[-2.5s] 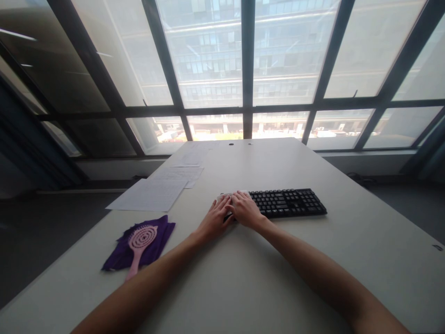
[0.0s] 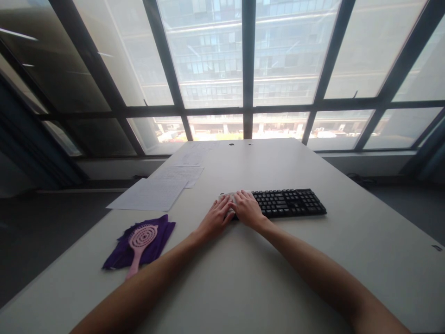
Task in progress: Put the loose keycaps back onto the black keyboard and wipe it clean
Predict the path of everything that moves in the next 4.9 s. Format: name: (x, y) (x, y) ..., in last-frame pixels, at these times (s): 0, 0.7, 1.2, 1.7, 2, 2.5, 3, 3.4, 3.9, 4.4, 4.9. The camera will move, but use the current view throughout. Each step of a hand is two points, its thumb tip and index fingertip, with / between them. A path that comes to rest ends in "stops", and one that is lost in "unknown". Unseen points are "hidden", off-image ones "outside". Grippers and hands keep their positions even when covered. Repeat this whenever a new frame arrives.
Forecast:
right hand: (229, 202)/(233, 196) (229, 202)/(233, 198) (231, 202)/(237, 195) (230, 203)/(236, 194) (230, 202)/(237, 198) (231, 201)/(237, 199) (231, 202)/(236, 199) (232, 202)/(236, 198) (239, 215)/(240, 203) (234, 211)/(235, 200) (232, 213)/(233, 200)

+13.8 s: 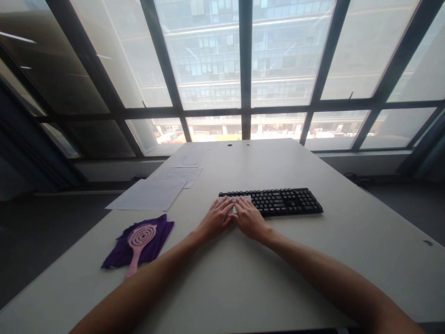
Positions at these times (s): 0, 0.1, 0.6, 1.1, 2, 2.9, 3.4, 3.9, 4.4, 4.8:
left hand: (233, 215)/(236, 203) (233, 215)/(236, 203) (236, 221)/(236, 202) (235, 217)/(239, 204) (234, 215)/(240, 207) (234, 214)/(240, 205) (231, 215)/(236, 208) (226, 213)/(232, 211) (233, 218)/(240, 213) (234, 218)/(240, 216)
right hand: (230, 215)/(233, 202) (230, 214)/(233, 203) (228, 219)/(234, 203) (230, 216)/(232, 203) (238, 214)/(234, 203) (238, 212)/(235, 203) (235, 214)/(231, 206) (230, 216)/(225, 206) (240, 216)/(232, 208) (241, 216)/(235, 214)

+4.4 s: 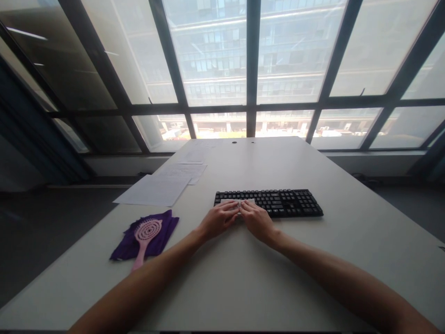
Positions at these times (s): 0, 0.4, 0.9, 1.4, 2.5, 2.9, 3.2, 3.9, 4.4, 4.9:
left hand: (236, 216)/(244, 211) (238, 216)/(244, 214) (237, 215)/(245, 208) (238, 215)/(244, 206) (240, 214)/(243, 205) (239, 214)/(241, 202) stops

